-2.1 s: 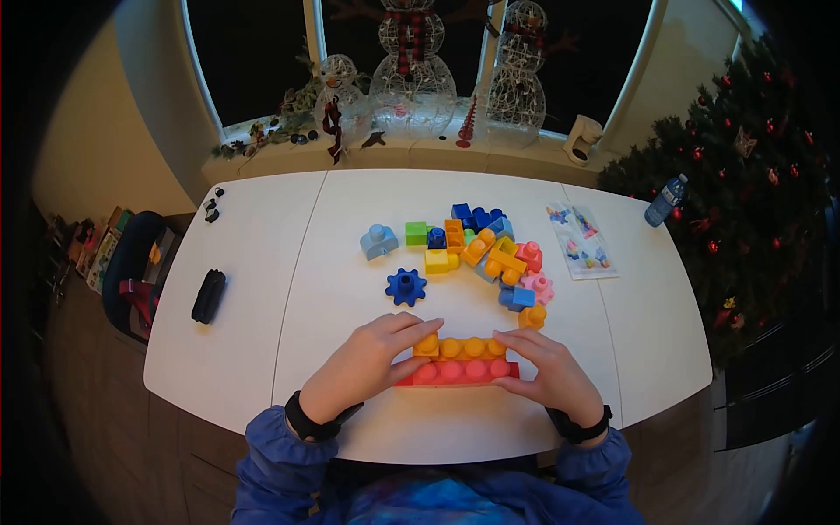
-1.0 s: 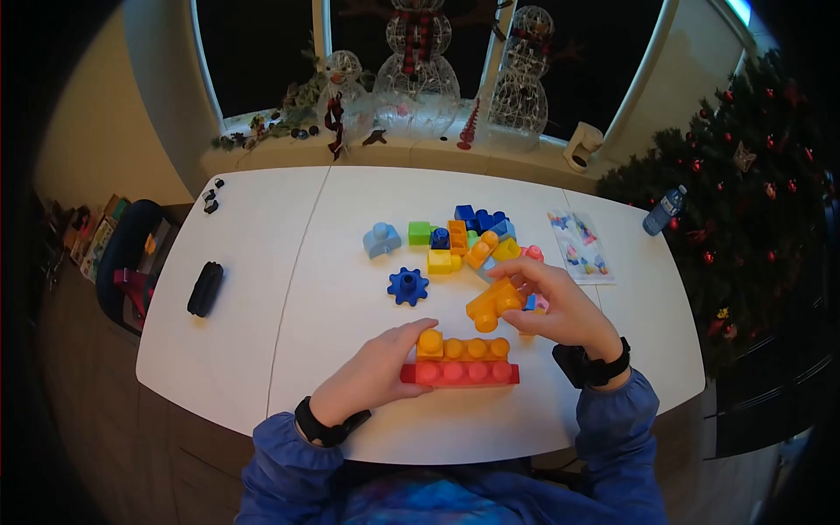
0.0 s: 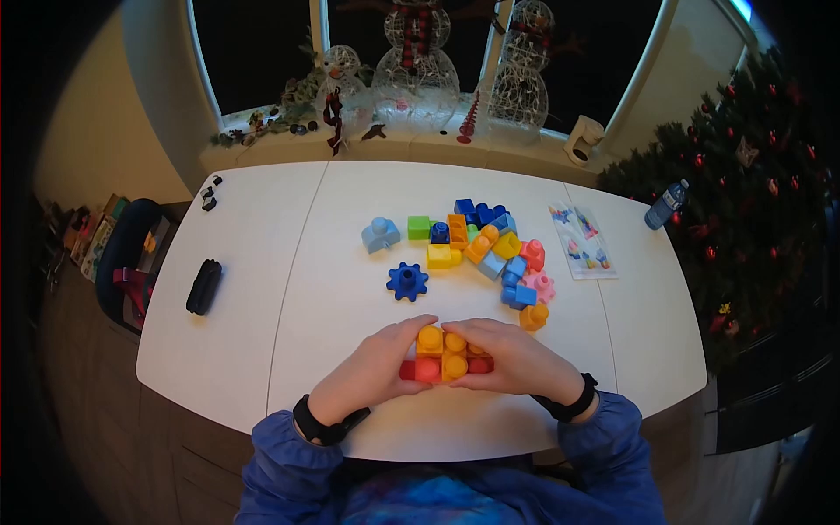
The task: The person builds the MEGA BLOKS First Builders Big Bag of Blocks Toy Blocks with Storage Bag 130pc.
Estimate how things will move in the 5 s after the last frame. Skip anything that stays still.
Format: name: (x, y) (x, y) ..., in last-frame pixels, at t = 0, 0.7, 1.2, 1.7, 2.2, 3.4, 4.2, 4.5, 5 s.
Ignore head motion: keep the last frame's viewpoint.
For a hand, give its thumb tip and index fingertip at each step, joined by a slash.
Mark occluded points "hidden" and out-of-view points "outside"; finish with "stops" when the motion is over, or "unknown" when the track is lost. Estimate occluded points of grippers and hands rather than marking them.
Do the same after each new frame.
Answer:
orange two-stud block: (482, 243) (480, 243) (488, 275) (482, 356) stops
orange single-stud block: (533, 316) (533, 316) (533, 316) (533, 316) (533, 316) (529, 327) (513, 343) stops
right hand: (454, 385)/(444, 328) (478, 261)/(487, 230) (489, 301)/(485, 248) (483, 382)/(469, 329) (478, 386)/(469, 320) (524, 341)/(525, 310) (497, 321)/(492, 288) (468, 248)/(458, 216) (468, 246)/(459, 209)

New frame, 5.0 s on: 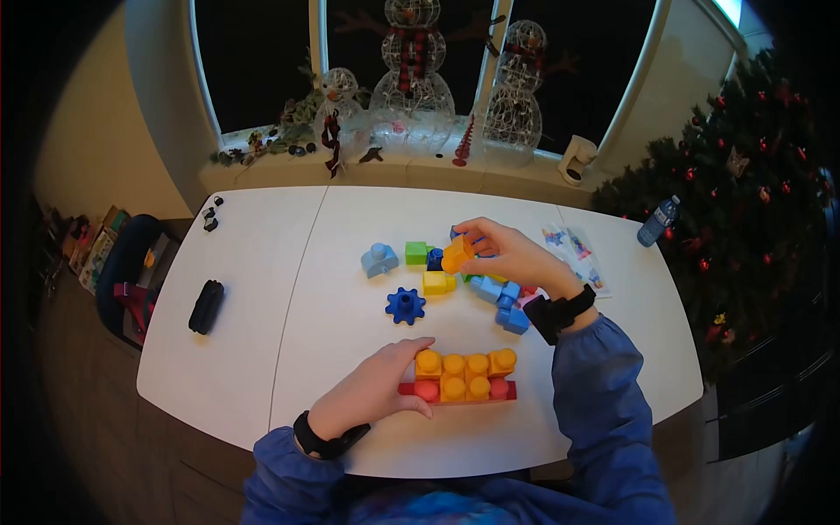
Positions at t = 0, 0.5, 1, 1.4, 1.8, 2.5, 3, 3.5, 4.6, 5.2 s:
orange two-stud block: (458, 255) (479, 343) (472, 365) (472, 366) (469, 356) stops
light blue block with axle peg: (379, 260) (379, 260) (379, 260) (379, 260) (379, 260) (389, 275) (437, 375) (441, 376) stops
pink block with axle peg: (529, 278) (529, 278) (529, 278) (529, 278) (529, 278) (529, 278) (529, 278) (529, 278) (496, 377) (489, 376)
left hand: (432, 403)/(430, 337) (453, 363)/(465, 327) (449, 376)/(463, 349) (443, 374)/(466, 339) (412, 300)/(413, 264) (384, 301)/(376, 260) (417, 396)/(435, 366) (428, 395)/(445, 371) stops
right hand: (464, 272)/(455, 236) (499, 353)/(480, 305) (488, 373)/(477, 353) (486, 373)/(478, 350) (483, 362)/(477, 342) (483, 360)/(477, 341) (484, 361)/(478, 341) (486, 365)/(480, 342) (512, 382)/(515, 354) (494, 385)/(498, 369)

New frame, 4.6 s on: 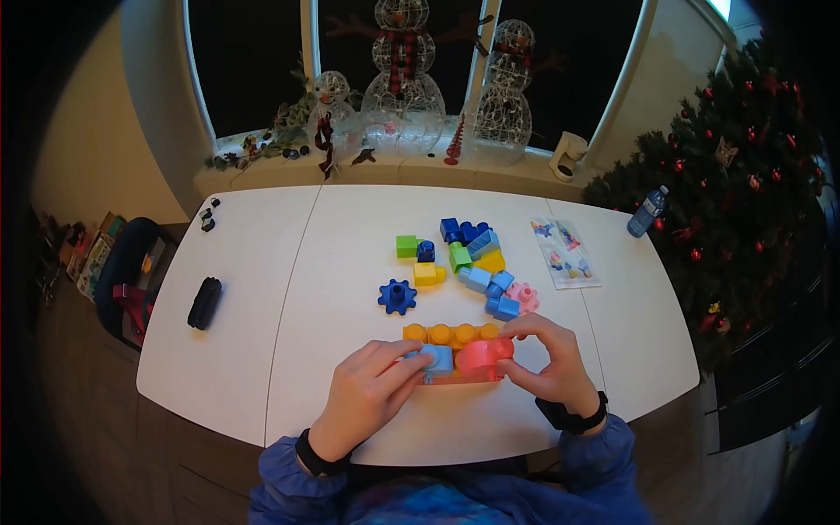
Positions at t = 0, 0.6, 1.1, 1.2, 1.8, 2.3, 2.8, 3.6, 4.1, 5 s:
yellow single-stud block: (429, 274) (429, 274) (435, 274) (436, 274) (411, 306) (415, 329) stops
dark blue single-stud block: (425, 251) (425, 251) (425, 251) (425, 251) (425, 251) (425, 251) (425, 251) (428, 257) (444, 321) (442, 326)
left hand: (418, 376)/(427, 357) (423, 375)/(432, 357) (426, 281)/(427, 264) (424, 283)/(426, 266) (405, 326)/(405, 280) (406, 347)/(419, 307) (426, 381)/(417, 311) (418, 376)/(413, 313) stops
right hand: (500, 363)/(502, 335) (483, 368)/(486, 351) (482, 369)/(488, 352) (481, 369)/(487, 352) (481, 370)/(488, 353) (481, 369)/(488, 353) (487, 364)/(493, 351) (430, 253)/(425, 243) (457, 324)/(444, 302) (449, 235)/(461, 219)

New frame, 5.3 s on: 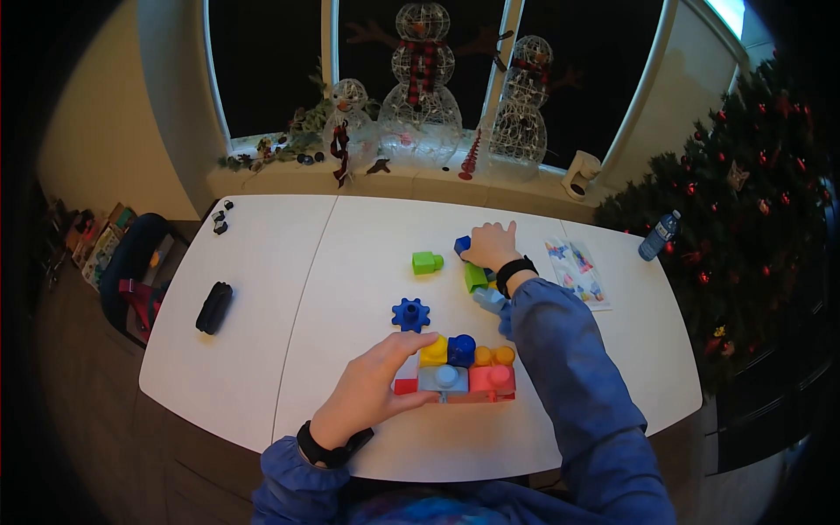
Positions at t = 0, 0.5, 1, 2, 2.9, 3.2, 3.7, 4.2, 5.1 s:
dark blue single-stud block: (463, 245) (497, 263) (490, 346) stops
yellow single-stud block: (507, 284) (507, 284) (507, 284) (507, 284) (512, 313) (514, 346) stops
right hand: (464, 255)/(476, 243) (498, 278)/(495, 249) (492, 358)/(488, 330) (514, 292)/(509, 277) (519, 322)/(518, 277) (521, 359)/(518, 328) (509, 359)/(512, 338) stops

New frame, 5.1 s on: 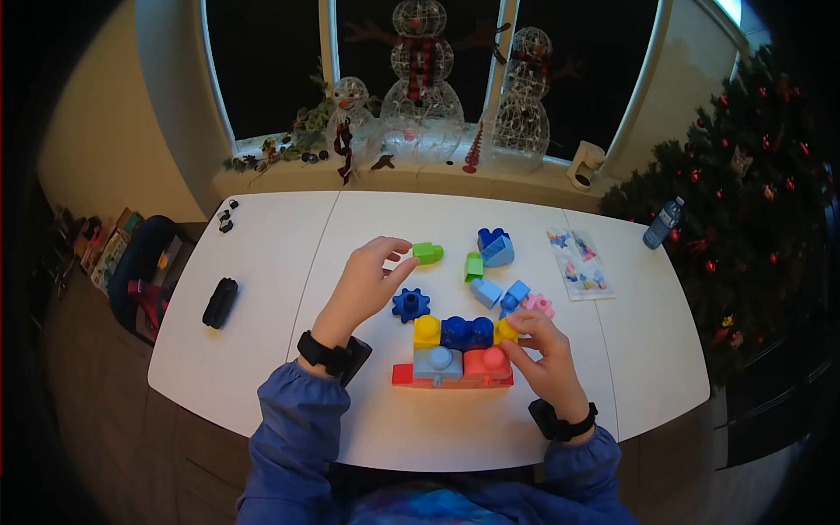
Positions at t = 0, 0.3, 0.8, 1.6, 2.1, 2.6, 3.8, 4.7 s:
green single-stud block: (427, 253) (432, 252) (422, 263) (427, 323) stops
dark blue single-stud block: (499, 235) (499, 235) (499, 235) (499, 235) (499, 235) (498, 233) (458, 323) (458, 319)
left hand: (414, 266)/(408, 246) (429, 261)/(424, 245) (414, 281)/(412, 249) (418, 343)/(419, 306) (441, 366)/(422, 309) (443, 367)/(423, 313) (422, 344)/(423, 308) (441, 363)/(425, 320)
right hand: (502, 346)/(507, 324) (501, 347)/(507, 323) (501, 346)/(506, 321) (501, 347)/(505, 321) (517, 240)/(519, 230) (493, 238)/(496, 228) (469, 339)/(469, 308) (474, 241)/(485, 222)

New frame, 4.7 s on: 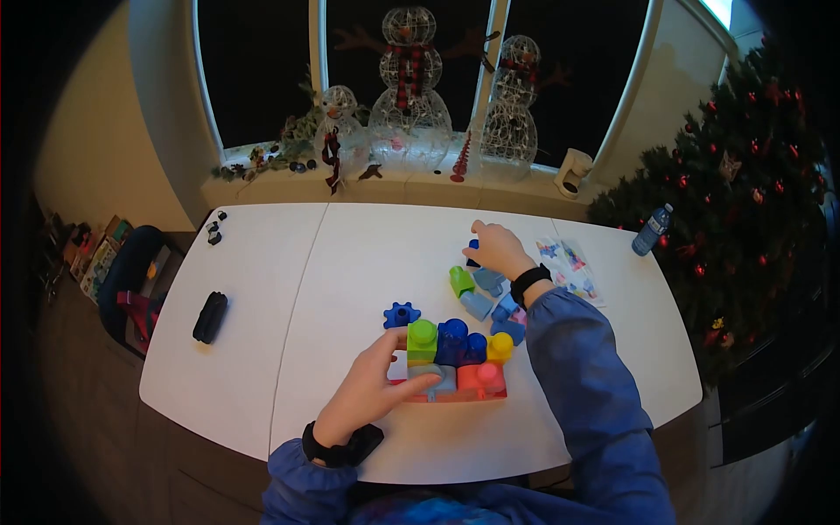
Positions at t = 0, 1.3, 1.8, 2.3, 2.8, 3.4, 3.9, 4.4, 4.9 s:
dark blue single-stud block: (474, 251) (480, 338) stops
green single-stud block: (461, 281) (461, 281) (461, 281) (461, 281) (459, 279) (502, 278) (503, 335) stops
light blue single-stud block: (509, 332) (509, 332) (509, 332) (509, 332) (509, 332) (509, 332) (509, 332) (520, 329) (520, 316)
right hand: (464, 254)/(475, 234) (490, 358)/(480, 319) (490, 359)/(479, 320) (491, 356)/(479, 316) (454, 279)/(456, 262) (508, 290)/(505, 253) (505, 353)/(511, 320) (515, 335)/(516, 315) (514, 326)/(510, 298)

